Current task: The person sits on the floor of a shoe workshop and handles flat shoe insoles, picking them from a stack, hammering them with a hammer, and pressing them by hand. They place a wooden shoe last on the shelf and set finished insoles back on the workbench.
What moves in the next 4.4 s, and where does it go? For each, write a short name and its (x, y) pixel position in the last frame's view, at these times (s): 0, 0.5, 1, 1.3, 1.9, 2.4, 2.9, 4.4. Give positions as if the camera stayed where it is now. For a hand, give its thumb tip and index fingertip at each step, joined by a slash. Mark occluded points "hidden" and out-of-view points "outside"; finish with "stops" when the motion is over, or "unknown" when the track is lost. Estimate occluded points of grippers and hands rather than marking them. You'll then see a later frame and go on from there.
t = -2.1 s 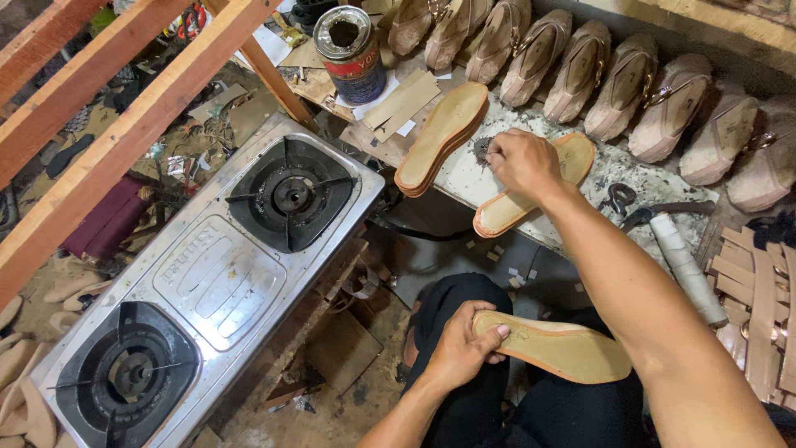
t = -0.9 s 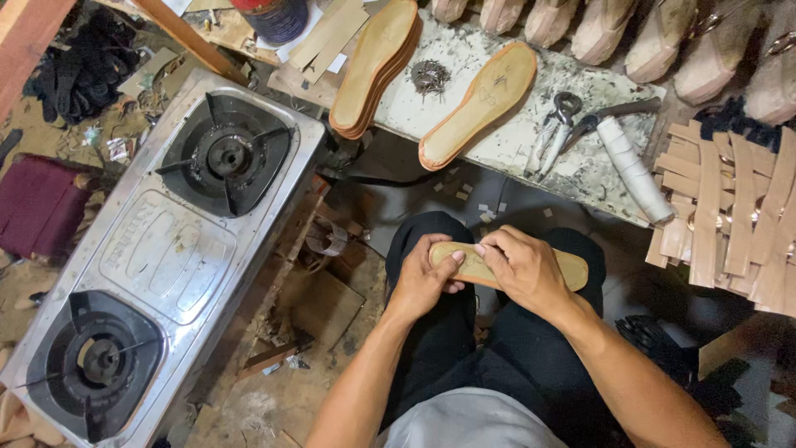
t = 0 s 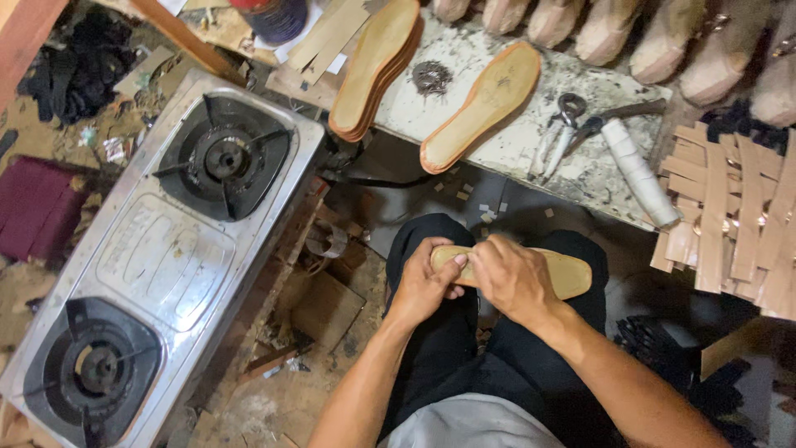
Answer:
wooden shoe last with tan insole attached: (516, 270) (524, 281) (525, 284) (522, 277) (531, 281) (535, 281) (570, 326) (498, 349)
hammer with white wrapped handle: (632, 162) (632, 162) (640, 144) (567, 286) (605, 320) (542, 312) (562, 393) (562, 393)
left hand: (461, 258)/(454, 245) (468, 266)/(460, 254) (470, 267)/(461, 254) (474, 258)/(464, 248) (478, 265)/(469, 252) (479, 266)/(470, 254) (492, 315)/(487, 297) (493, 301)/(498, 284)
right hand: (472, 259)/(481, 257) (587, 189)/(602, 170) (644, 160)/(660, 135) (572, 312)/(570, 278) (615, 356)/(613, 317) (545, 349)/(546, 318) (615, 421)/(639, 379) (523, 198)/(525, 178)

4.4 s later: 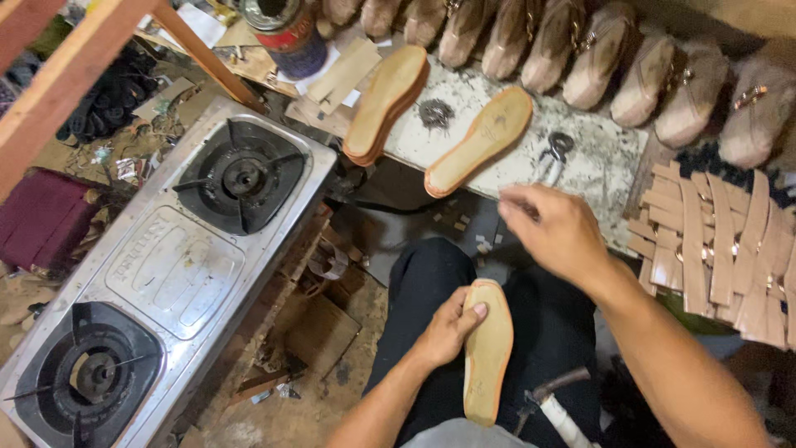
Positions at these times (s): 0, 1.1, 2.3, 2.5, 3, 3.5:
wooden shoe last with tan insole attached: (486, 351) (451, 333) (511, 390) (507, 383) (515, 383) (516, 388)
hammer with white wrapped handle: (562, 419) (562, 419) (562, 419) (562, 419) outside (555, 382)
left hand: (482, 307)/(487, 294) (446, 293)/(451, 281) (523, 353)/(528, 342) (517, 349)/(519, 339) (524, 350)/(525, 343) (525, 353)/(526, 344)
right hand: (507, 211)/(509, 196) (419, 128)/(422, 125) (526, 343)/(532, 332) (537, 360)/(541, 344) outside/(600, 425) (570, 415)/(572, 404)

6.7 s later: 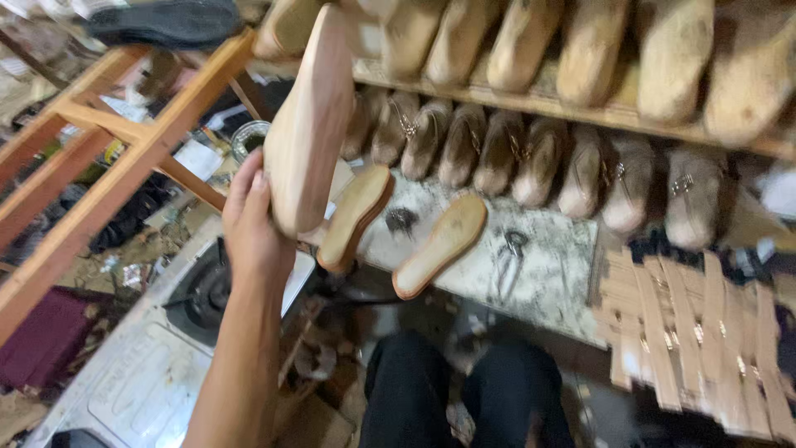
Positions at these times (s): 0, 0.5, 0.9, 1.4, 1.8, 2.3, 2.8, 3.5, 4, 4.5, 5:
hammer with white wrapped handle: hidden (554, 338) (569, 356) stops
tan insole with pen markings: (440, 244) (440, 244) (440, 244) (459, 248) (487, 424) (486, 428) (486, 431) outside outside (475, 434) (477, 427)
wooden shoe last: (308, 124) outside outside outside outside outside outside outside outside (465, 443) (453, 429)
left hand: (261, 183)/(267, 161) outside outside outside outside/(390, 427) outside/(395, 420) outside/(397, 421) outside outside outside/(410, 424) (403, 436)/(400, 412)
right hand: (537, 435)/(551, 401) (559, 373)/(559, 341) (443, 350)/(427, 316) (406, 329)/(377, 303) outside outside outside outside outside (490, 317)/(484, 304) (480, 269)/(483, 269)

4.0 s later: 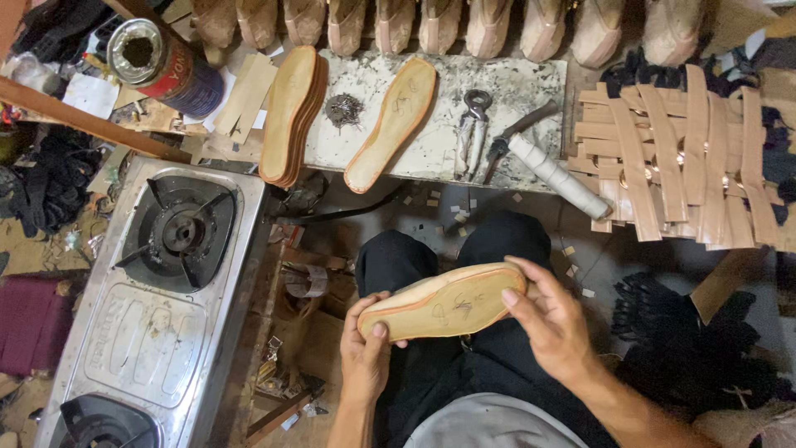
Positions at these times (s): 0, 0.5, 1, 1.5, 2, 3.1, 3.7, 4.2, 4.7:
hammer with white wrapped handle: (547, 171) (547, 171) (547, 171) (547, 171) (547, 171) (547, 171) (547, 171) (540, 172) (513, 301)
tan insole with pen markings: (442, 306) (472, 278) (472, 272) (478, 271) (479, 268) (482, 264) (479, 269) stops
wooden shoe last: (435, 290) (455, 268) (441, 258) (449, 272) (442, 256) (436, 270) (441, 273) (450, 265) (454, 271)
left hand: (380, 322)/(376, 297) (408, 284)/(402, 267) (395, 274)/(391, 259) (401, 277)/(397, 260) (401, 269)/(396, 254) (396, 272)/(393, 258) (401, 276)/(395, 261) (405, 278)/(400, 262) (407, 276)/(402, 260)
right hand: (509, 296)/(508, 264) (457, 138)/(449, 127) (445, 106)/(449, 106) (437, 103)/(440, 99) (436, 201)/(428, 191) (401, 260)/(408, 260) (416, 265)/(411, 242) (531, 202)/(535, 164) (487, 315)/(478, 308)

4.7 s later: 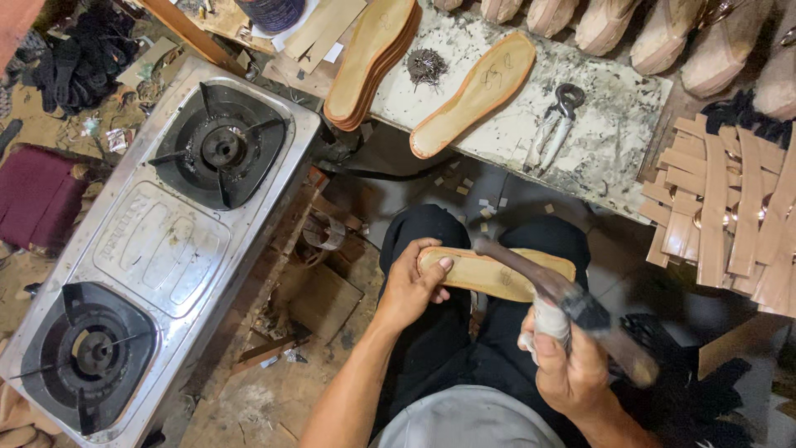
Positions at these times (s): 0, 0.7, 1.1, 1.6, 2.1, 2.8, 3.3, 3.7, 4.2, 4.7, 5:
hammer with white wrapped handle: (556, 317) (533, 328) (566, 405) (455, 356) stops
tan insole with pen markings: (495, 274) (495, 275) (511, 300) (513, 354) (483, 355) (434, 311) (433, 297) (436, 297) (446, 315) (511, 350) (511, 347)
wooden shoe last: (494, 270) (495, 270) (510, 283) (508, 349) (483, 343) (431, 311) (432, 298) (435, 297) (446, 315) (508, 350) (509, 347)
left hand: (446, 262)/(441, 245) (445, 263)/(440, 248) (447, 290)/(447, 274) (468, 380)/(471, 331) (489, 340)/(492, 306) (419, 263)/(427, 247) (419, 254)/(429, 243) (423, 254)/(432, 242) (439, 266)/(445, 252) (538, 305)/(534, 293) (532, 317)/(536, 293)
right hand: (531, 325)/(521, 315) (528, 352)/(532, 325) (578, 399)/(602, 365) (535, 353)/(544, 313) (495, 346)/(504, 302) (430, 76)/(429, 68) (416, 67)/(415, 55) (425, 57)/(422, 47) (533, 255)/(529, 239) (554, 316)/(549, 310) (543, 312)/(538, 306)

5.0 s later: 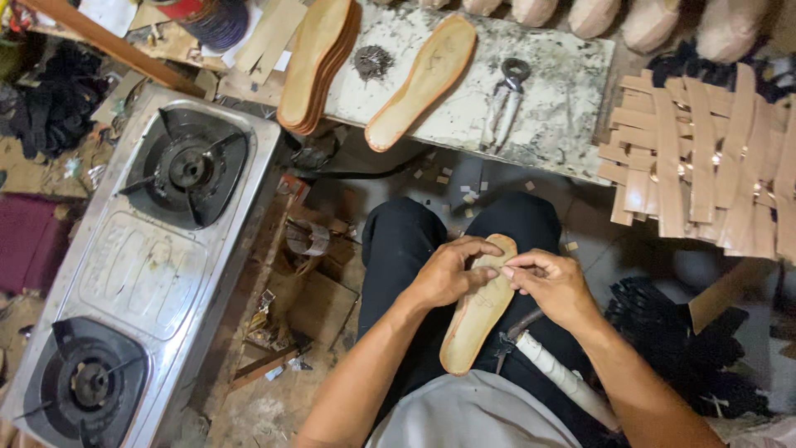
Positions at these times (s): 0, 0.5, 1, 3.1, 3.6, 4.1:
hammer with white wrapped handle: (552, 367) (552, 367) (567, 357) hidden hidden hidden
tan insole with pen markings: (479, 306) (471, 301) (474, 310) outside outside outside
wooden shoe last: (476, 306) (469, 301) (472, 309) outside outside outside
left hand: (494, 275)/(497, 252) (484, 271)/(488, 263) (489, 278)/(491, 270) outside outside outside
right hand: (510, 272)/(507, 267) (512, 310)/(523, 290) (539, 354)/(542, 337) unknown

